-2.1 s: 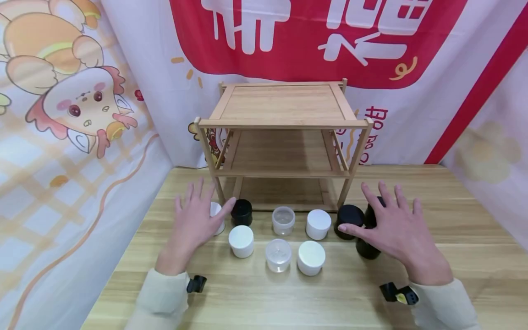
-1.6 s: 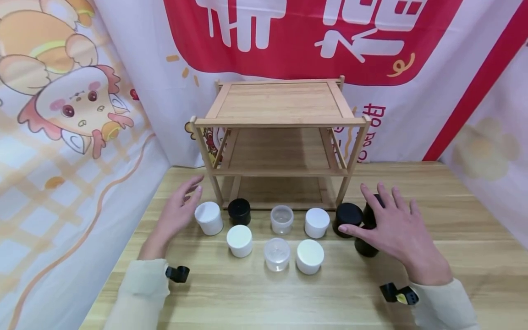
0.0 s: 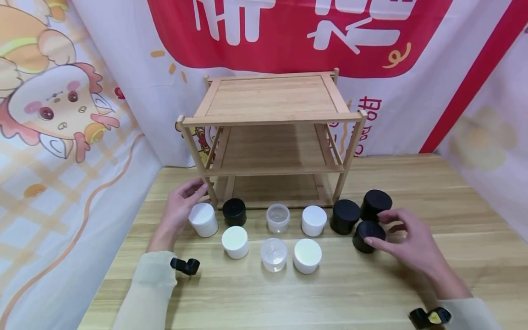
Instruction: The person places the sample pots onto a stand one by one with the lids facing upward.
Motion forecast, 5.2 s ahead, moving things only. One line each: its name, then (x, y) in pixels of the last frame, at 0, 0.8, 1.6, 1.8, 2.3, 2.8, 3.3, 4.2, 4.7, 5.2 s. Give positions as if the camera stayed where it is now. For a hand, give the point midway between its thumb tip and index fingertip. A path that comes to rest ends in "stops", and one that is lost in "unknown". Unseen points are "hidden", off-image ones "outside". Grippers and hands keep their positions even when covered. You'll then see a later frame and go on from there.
black lidded pot: (368, 237) (368, 237) (368, 238) (368, 238) (367, 238) (368, 236) (380, 200) (365, 105) (350, 75) (332, 64)
right hand: (368, 227) (364, 234) (364, 236) (364, 238) (363, 237) (365, 236) (376, 202) (368, 103) (353, 68) (334, 58)

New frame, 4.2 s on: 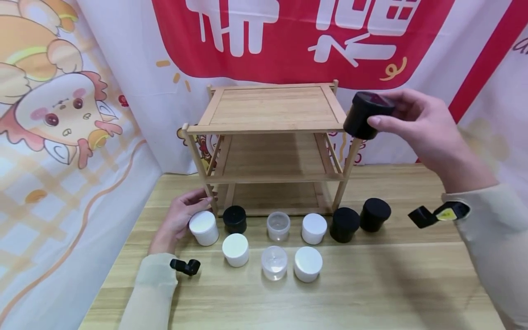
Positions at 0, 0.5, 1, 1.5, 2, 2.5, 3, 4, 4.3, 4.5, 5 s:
black lidded pot: (366, 115) (351, 86) (335, 76) (329, 77) (320, 81) (293, 72) (258, 70) (240, 72) (246, 73) (260, 71) (276, 77)
right hand: (368, 113) (354, 80) (335, 70) (329, 71) (319, 75) (293, 64) (255, 63) (238, 65) (245, 66) (256, 66) (273, 71)

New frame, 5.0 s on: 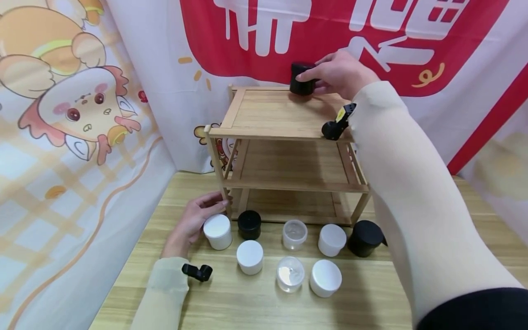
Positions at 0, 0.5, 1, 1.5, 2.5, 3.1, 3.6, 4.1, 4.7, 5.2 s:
black lidded pot: (303, 79) (311, 81) (304, 84) (298, 85) (262, 84) (258, 84) stops
right hand: (301, 72) (309, 74) (303, 76) (294, 80) (258, 81) (255, 81) (256, 83) (255, 79) (287, 56) (423, 131)

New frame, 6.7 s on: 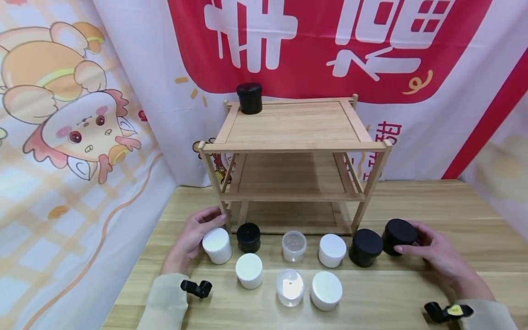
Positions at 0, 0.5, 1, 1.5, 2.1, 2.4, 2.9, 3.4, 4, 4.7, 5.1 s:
black lidded pot: (398, 237) (399, 236) (398, 237) (399, 237) (399, 237) (399, 237) (398, 238) (439, 176) (368, 98) (272, 112) (260, 107)
right hand: (392, 236) (392, 235) (392, 235) (392, 235) (391, 235) (391, 235) (391, 236) (437, 174) (365, 90) (265, 103) (258, 103)

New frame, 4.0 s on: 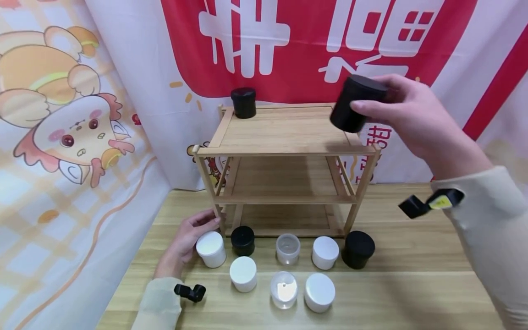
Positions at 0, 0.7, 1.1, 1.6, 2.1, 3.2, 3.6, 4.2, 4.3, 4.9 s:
black lidded pot: (356, 104) (266, 117) (254, 111) (244, 109) (239, 109) stops
right hand: (355, 96) (259, 107) (251, 107) (243, 106) (240, 109) (240, 109) (250, 105) (317, 119) (343, 138) (377, 210)

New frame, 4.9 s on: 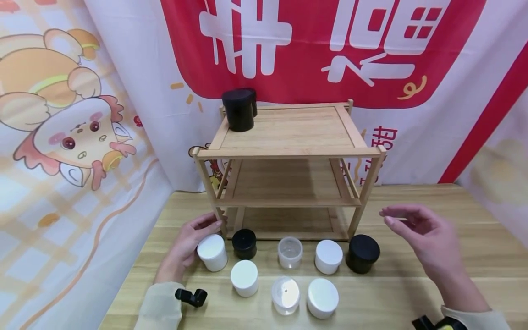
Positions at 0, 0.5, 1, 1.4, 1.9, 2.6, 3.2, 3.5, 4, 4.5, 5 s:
black lidded pot: (362, 253) (362, 253) (363, 253) (363, 253) (373, 237) (378, 207) (348, 162) (316, 131) (258, 110) (235, 124) (235, 124)
right hand: (382, 214) (370, 232) (358, 250) (359, 253) (370, 237) (377, 204) (347, 156) (313, 124) (256, 104) (233, 117) (235, 120)

